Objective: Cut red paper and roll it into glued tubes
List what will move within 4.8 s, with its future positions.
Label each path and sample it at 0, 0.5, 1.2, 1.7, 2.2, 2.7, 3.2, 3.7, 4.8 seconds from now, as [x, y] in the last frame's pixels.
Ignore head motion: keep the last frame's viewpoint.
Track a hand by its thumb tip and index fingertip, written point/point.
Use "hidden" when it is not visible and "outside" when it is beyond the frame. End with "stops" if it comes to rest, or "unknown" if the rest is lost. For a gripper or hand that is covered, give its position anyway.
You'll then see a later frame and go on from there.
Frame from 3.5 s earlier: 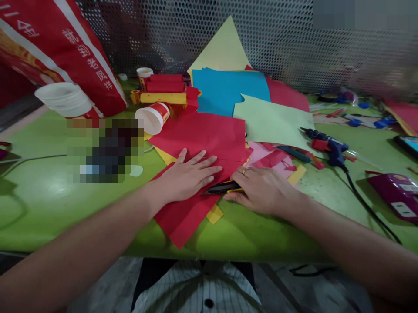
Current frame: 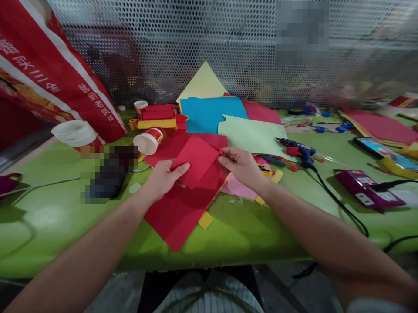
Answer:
red paper piece (tube): [208, 165] [226, 155] [219, 155] [203, 167] [197, 161] [207, 170] [208, 170] [208, 169] [205, 161]
small flat red paper piece: [193, 160] [173, 146] [149, 131] [181, 141] stops
left hand: [192, 165]/[189, 173] [175, 153]/[172, 153] [149, 130]/[150, 133] [199, 158]/[198, 160] [191, 155]/[187, 155] [198, 170]/[209, 161] [191, 174]/[212, 170] [190, 173]/[208, 169] [198, 157]/[197, 167]
right hand: [217, 158]/[215, 158] [230, 144]/[231, 147] [224, 148]/[227, 148] [221, 158]/[215, 150] [213, 174]/[207, 176] [211, 168]/[219, 172] [213, 165]/[216, 170] [215, 159]/[215, 167] [214, 158]/[216, 164]

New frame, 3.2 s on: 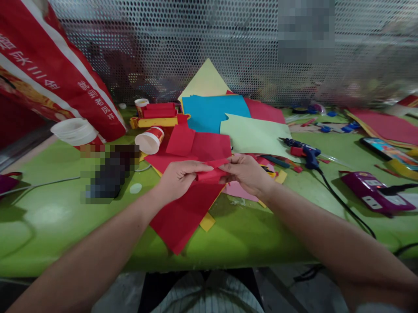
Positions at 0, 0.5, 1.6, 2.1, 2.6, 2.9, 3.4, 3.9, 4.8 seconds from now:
red paper piece (tube): [211, 172] [211, 170] [208, 162] [209, 162] [210, 163] [209, 162] [206, 163] [207, 159] [219, 167]
left hand: [193, 175]/[214, 171] [192, 174]/[210, 170] [201, 157]/[199, 168] [202, 157]/[199, 165] unknown
right hand: [215, 166]/[218, 171] [218, 159]/[217, 168] [217, 159]/[218, 165] [218, 158]/[219, 167] [220, 155]/[221, 167] [220, 157]/[219, 164] [217, 161]/[218, 165] [217, 161]/[217, 159] [226, 168]/[226, 170]

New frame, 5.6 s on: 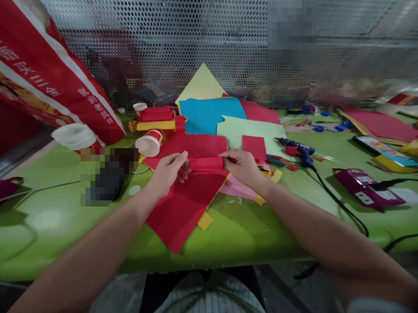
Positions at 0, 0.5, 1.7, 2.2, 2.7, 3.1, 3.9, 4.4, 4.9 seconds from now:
red paper piece (tube): [206, 163] [201, 163] [188, 173] [186, 169] [196, 158] [194, 157] [192, 152] [193, 155] [193, 156]
blue hot glue gun: [298, 148] [298, 148] [298, 148] [298, 148] [295, 147] [296, 146] [246, 136] [233, 151] [233, 152]
left hand: [191, 154]/[188, 167] [197, 162]/[190, 169] [195, 177]/[194, 184] [194, 172]/[188, 181] [188, 162]/[190, 159] [186, 161]/[188, 150] [186, 162]/[187, 148] [189, 166]/[191, 149] [190, 166]/[193, 149]
right hand: [223, 161]/[215, 164] [218, 163]/[212, 156] [165, 146]/[167, 148] [158, 133]/[163, 142] [296, 140]/[301, 150] [296, 154]/[304, 154] [232, 148]/[232, 148] [221, 160]/[223, 159] [220, 162]/[223, 163]

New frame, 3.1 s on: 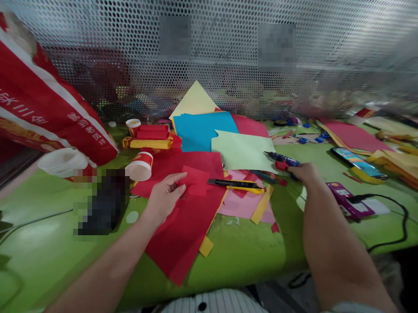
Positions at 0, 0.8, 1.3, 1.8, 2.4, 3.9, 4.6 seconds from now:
blue hot glue gun: [286, 163] [243, 163] [231, 177] [231, 178] [231, 177] [233, 173] [233, 170]
right hand: [286, 169]/[294, 170] [231, 176]/[231, 174] [221, 188]/[223, 185] [220, 189]/[223, 188] [219, 189]/[226, 188] [222, 184]/[226, 186] [223, 180]/[227, 185]

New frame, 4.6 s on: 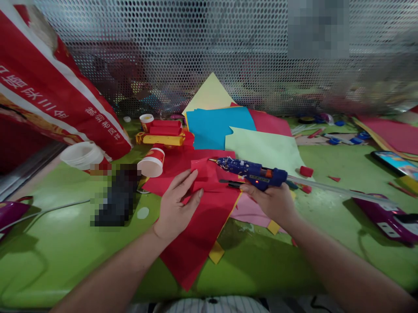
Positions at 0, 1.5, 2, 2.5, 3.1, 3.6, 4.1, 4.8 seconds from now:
red paper piece (tube): [204, 175] [204, 174] [207, 178] [210, 178] [218, 184] [216, 190] [217, 189] [216, 194]
blue hot glue gun: [253, 172] [296, 145] [328, 153] [324, 158] [319, 168] stops
left hand: [197, 190]/[199, 170] [198, 189]/[198, 170] [201, 189]/[202, 191] [202, 188]/[204, 188] [208, 191]/[208, 195] [209, 192]/[208, 193] [209, 193]/[210, 196] [210, 196]/[209, 201]
right hand: [239, 182]/[242, 187] [273, 157]/[277, 161] [322, 154]/[326, 161] unknown

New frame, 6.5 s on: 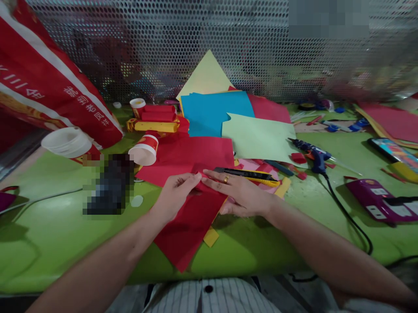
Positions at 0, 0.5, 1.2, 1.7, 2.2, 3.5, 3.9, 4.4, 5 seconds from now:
red paper piece (tube): [205, 180] [207, 176] [210, 171] [208, 173] [205, 174] [209, 173] [205, 170] [210, 175] [190, 158]
right hand: [220, 216]/[199, 180] [229, 182]/[214, 171] [224, 170]/[227, 179] [218, 177]/[224, 185] [213, 182]/[216, 174] [217, 182]/[224, 179] [229, 160]/[223, 168] [222, 169]/[222, 166] [241, 149]/[239, 160]

